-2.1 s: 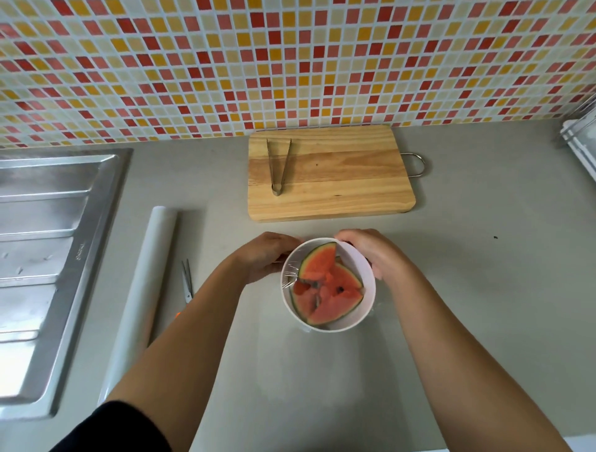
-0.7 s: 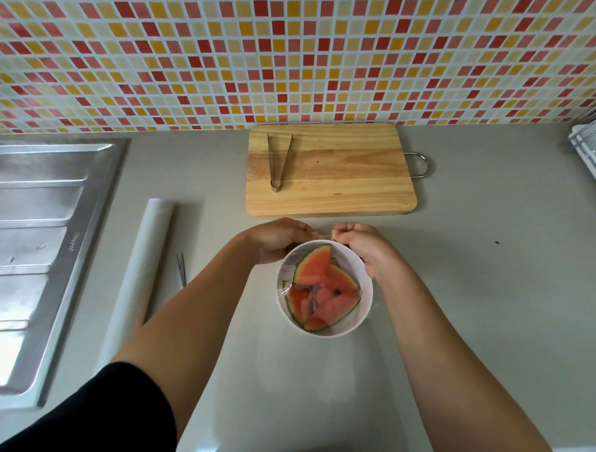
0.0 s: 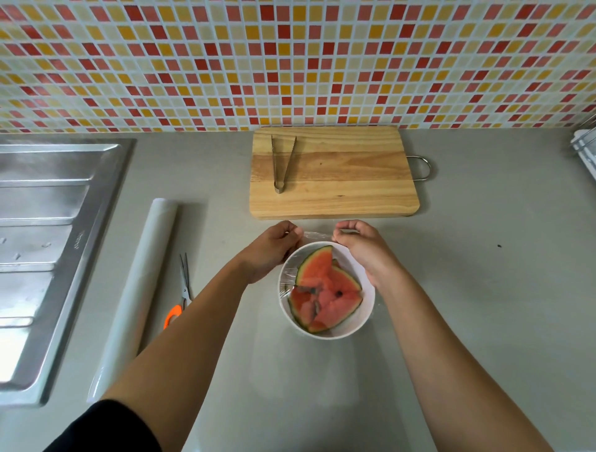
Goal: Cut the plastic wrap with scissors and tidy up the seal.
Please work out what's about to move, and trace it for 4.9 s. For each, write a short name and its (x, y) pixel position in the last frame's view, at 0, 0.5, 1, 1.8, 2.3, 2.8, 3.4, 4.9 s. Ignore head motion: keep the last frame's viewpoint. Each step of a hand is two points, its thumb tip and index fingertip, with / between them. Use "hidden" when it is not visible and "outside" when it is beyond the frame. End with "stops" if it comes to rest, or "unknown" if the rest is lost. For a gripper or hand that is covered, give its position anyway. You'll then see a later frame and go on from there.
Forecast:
left hand: (303, 228)/(303, 242) (298, 243)/(296, 253) (291, 237)/(291, 249) (293, 238)/(293, 255) (295, 245)/(297, 248) (265, 243)/(263, 236) (280, 255)/(293, 237) (296, 233)/(318, 237)
right hand: (333, 230)/(334, 226) (335, 228)/(335, 224) (334, 229)/(335, 224) (338, 230)/(342, 225) (342, 233)/(348, 225) (338, 232)/(344, 225) (340, 233)/(346, 226) (364, 235)/(327, 237)

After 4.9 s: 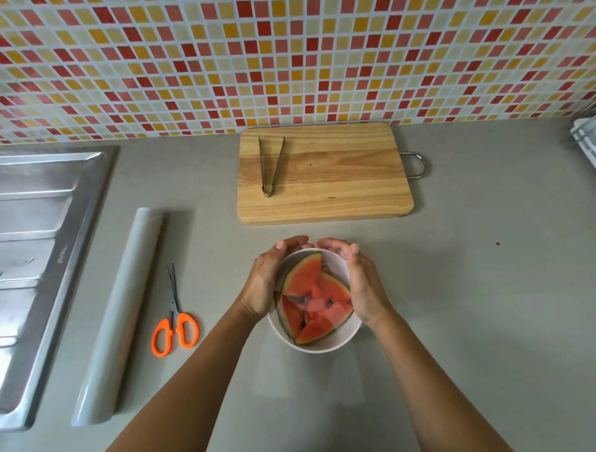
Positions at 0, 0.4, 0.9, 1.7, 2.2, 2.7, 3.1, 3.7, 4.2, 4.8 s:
white bowl of watermelon slices: (315, 300) (315, 300) (314, 299) (315, 300) (319, 299) (315, 303) (302, 298) (310, 296) stops
clear plastic wrap sheet: (315, 299) (314, 299) (314, 299) (315, 300) (319, 299) (315, 303) (302, 298) (310, 296) stops
left hand: (284, 240)/(309, 243) (289, 238)/(315, 245) (277, 230)/(314, 249) (262, 253)/(305, 260) (240, 278)/(284, 269) (236, 256)/(267, 252) (225, 267)/(265, 273) (222, 278)/(258, 280) (263, 245)/(295, 244) (260, 237)/(307, 252)
right hand: (353, 242)/(317, 243) (348, 240)/(317, 252) (350, 239)/(325, 266) (378, 262)/(337, 255) (394, 265)/(344, 259) (401, 314)/(384, 297) (394, 285)/(366, 265) (392, 274)/(364, 244) (361, 241)/(317, 243) (364, 239)/(319, 250)

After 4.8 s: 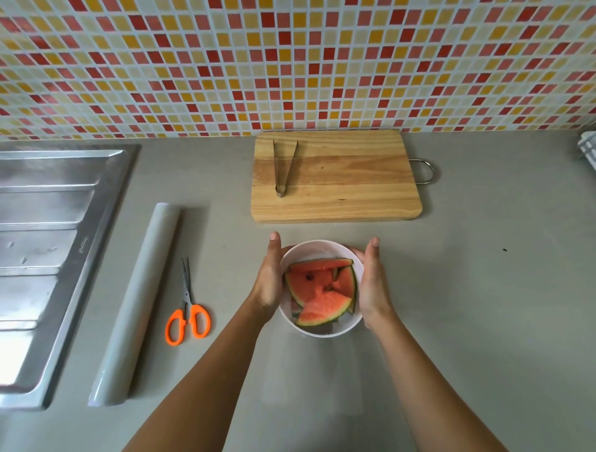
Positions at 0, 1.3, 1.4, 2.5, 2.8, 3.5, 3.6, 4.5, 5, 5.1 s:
left hand: (274, 233)/(318, 249) (251, 251)/(295, 259) (249, 253)/(291, 267) (275, 229)/(310, 241) (264, 228)/(306, 240) (260, 257)/(294, 250) (257, 258)/(292, 251) (265, 251)/(298, 248) stops
right hand: (374, 237)/(329, 248) (386, 246)/(340, 253) (385, 247)/(338, 254) (358, 224)/(316, 244) (366, 226)/(330, 251) (340, 214)/(327, 225) (337, 213)/(329, 219) (335, 221)/(336, 263) (329, 223)/(317, 235) (327, 219)/(321, 224)

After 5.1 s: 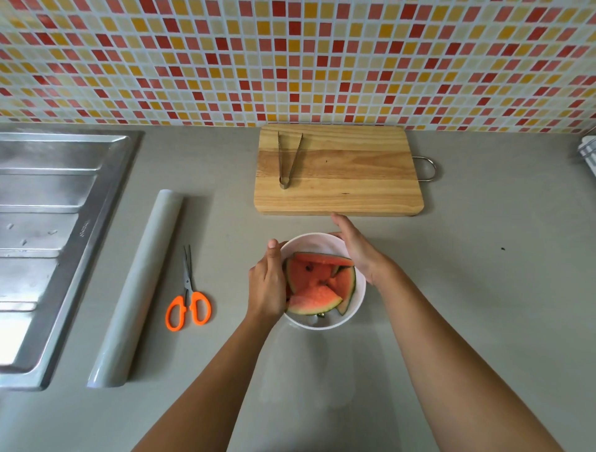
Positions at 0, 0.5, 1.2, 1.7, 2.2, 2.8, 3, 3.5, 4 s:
left hand: (269, 240)/(301, 241) (269, 240)/(299, 241) (273, 243)/(300, 246) (272, 236)/(308, 241) (249, 259)/(283, 248) (260, 301)/(285, 279) (245, 256)/(273, 241) (265, 248)/(300, 237) (250, 261)/(284, 248)
right hand: (331, 211)/(324, 217) (332, 210)/(323, 211) (331, 215)/(322, 213) (339, 220)/(325, 237) (392, 245)/(348, 237) (391, 254)/(351, 240) (412, 267)/(374, 254) (385, 251)/(351, 236) (398, 254)/(357, 239)

